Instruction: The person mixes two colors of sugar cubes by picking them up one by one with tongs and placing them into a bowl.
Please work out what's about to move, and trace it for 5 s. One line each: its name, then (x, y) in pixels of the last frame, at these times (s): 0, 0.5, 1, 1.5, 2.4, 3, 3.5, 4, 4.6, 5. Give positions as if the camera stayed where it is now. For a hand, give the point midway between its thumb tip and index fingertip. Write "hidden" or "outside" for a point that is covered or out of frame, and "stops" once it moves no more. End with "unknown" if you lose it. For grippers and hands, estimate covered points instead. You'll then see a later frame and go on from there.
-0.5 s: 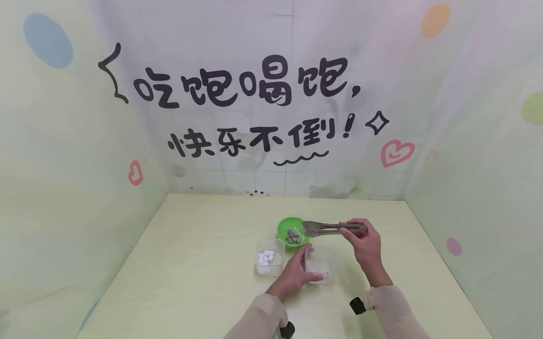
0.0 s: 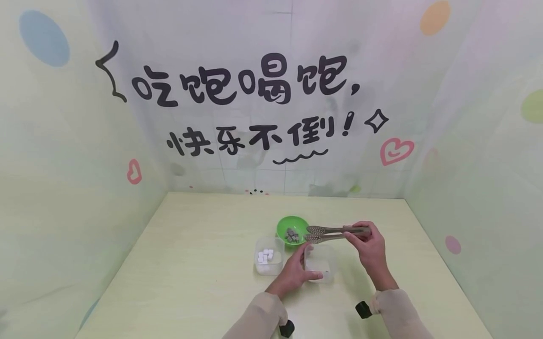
metal tongs: (337, 233) (339, 241) (339, 248) (338, 254) (338, 252) (341, 244) (338, 234) (336, 226) (331, 222) (329, 222)
brown sugar cube: hidden hidden hidden hidden (318, 264) (314, 255) (311, 243) (308, 234) (304, 227) (301, 228)
right hand: (341, 230) (343, 235) (340, 239) (335, 244) (337, 245) (343, 238) (342, 228) (338, 222) (333, 217) (330, 217)

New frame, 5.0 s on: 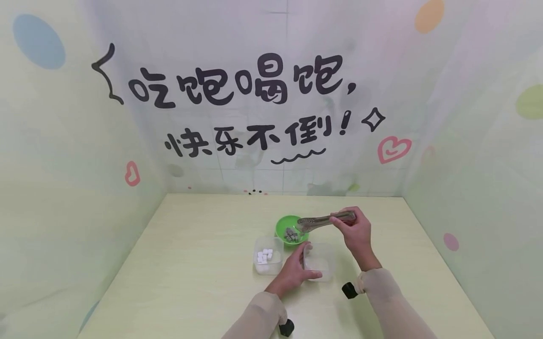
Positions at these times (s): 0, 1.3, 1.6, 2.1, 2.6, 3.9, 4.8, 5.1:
metal tongs: (327, 220) (325, 238) (324, 241) (320, 246) (315, 245) (296, 245) (285, 249) (285, 249)
left hand: (307, 255) (303, 256) (301, 263) (295, 269) (283, 270) (250, 259) (256, 250) (258, 250)
right hand: (328, 216) (329, 236) (327, 240) (323, 244) (318, 243) (297, 241) (282, 244) (280, 244)

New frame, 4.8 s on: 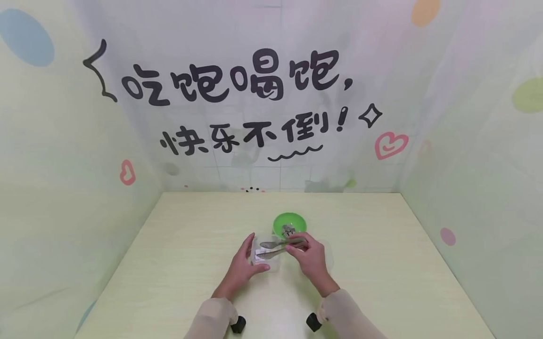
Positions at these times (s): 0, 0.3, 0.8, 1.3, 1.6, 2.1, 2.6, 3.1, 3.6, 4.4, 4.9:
metal tongs: (283, 247) (282, 247) (282, 246) (282, 246) (281, 246) (284, 242) (286, 238) (291, 232) (297, 229) (302, 229) (292, 234)
white sugar cube: hidden hidden hidden hidden (264, 251) (264, 248) (265, 243) (268, 234) (275, 230) (283, 238) hidden
right hand: (279, 242) (278, 242) (276, 242) (276, 242) (277, 242) (281, 238) (284, 234) (290, 229) (295, 226) (300, 226) (291, 231)

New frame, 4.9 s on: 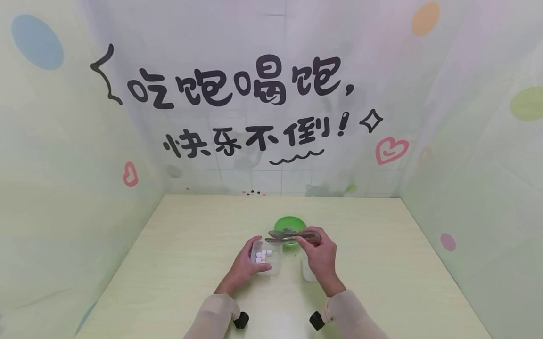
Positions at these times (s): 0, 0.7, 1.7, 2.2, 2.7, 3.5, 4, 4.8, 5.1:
metal tongs: (294, 236) (283, 246) (280, 249) (283, 245) (287, 240) (301, 232) (307, 232) (290, 241) (286, 244)
white sugar cube: hidden hidden hidden (263, 252) (266, 246) (279, 234) (287, 242) hidden hidden
right hand: (293, 234) (281, 242) (276, 246) (280, 242) (285, 238) (301, 230) (306, 229) (289, 237) (285, 240)

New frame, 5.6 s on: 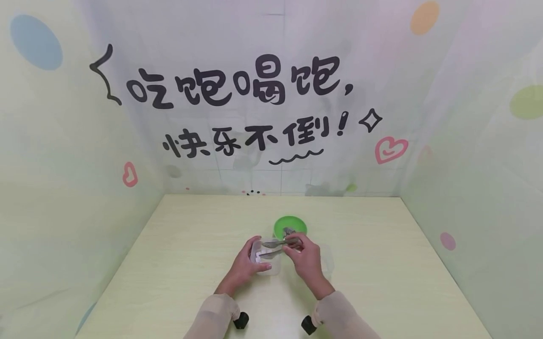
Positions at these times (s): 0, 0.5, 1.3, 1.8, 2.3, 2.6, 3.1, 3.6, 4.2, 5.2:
metal tongs: (282, 247) (280, 248) (281, 248) (281, 248) (284, 241) (286, 237) (294, 234) (300, 233) (295, 235) (284, 246)
white sugar cube: hidden hidden hidden (267, 252) (267, 245) (269, 239) (276, 233) (282, 233) hidden hidden
right hand: (276, 243) (273, 245) (273, 245) (273, 246) (278, 240) (281, 236) (289, 233) (295, 232) (290, 235) (278, 244)

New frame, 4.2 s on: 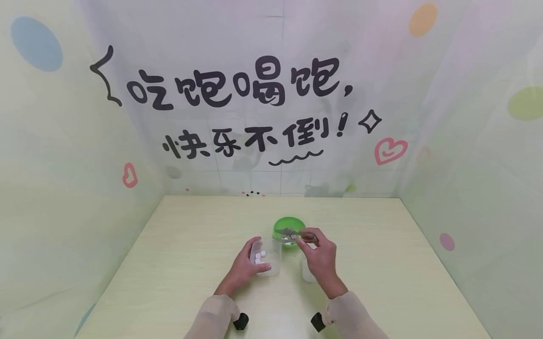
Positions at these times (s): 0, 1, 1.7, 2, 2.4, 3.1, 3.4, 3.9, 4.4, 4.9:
metal tongs: (295, 235) (283, 247) (279, 250) (278, 250) (279, 249) (285, 242) (288, 239) (300, 230) (306, 230) (308, 233)
white sugar cube: (263, 253) (263, 253) (263, 253) (263, 253) (263, 253) (266, 245) (266, 240) (278, 229) (285, 229) hidden
right hand: (290, 236) (278, 245) (272, 247) (271, 247) (273, 246) (280, 241) (282, 237) (296, 229) (302, 229) (303, 231)

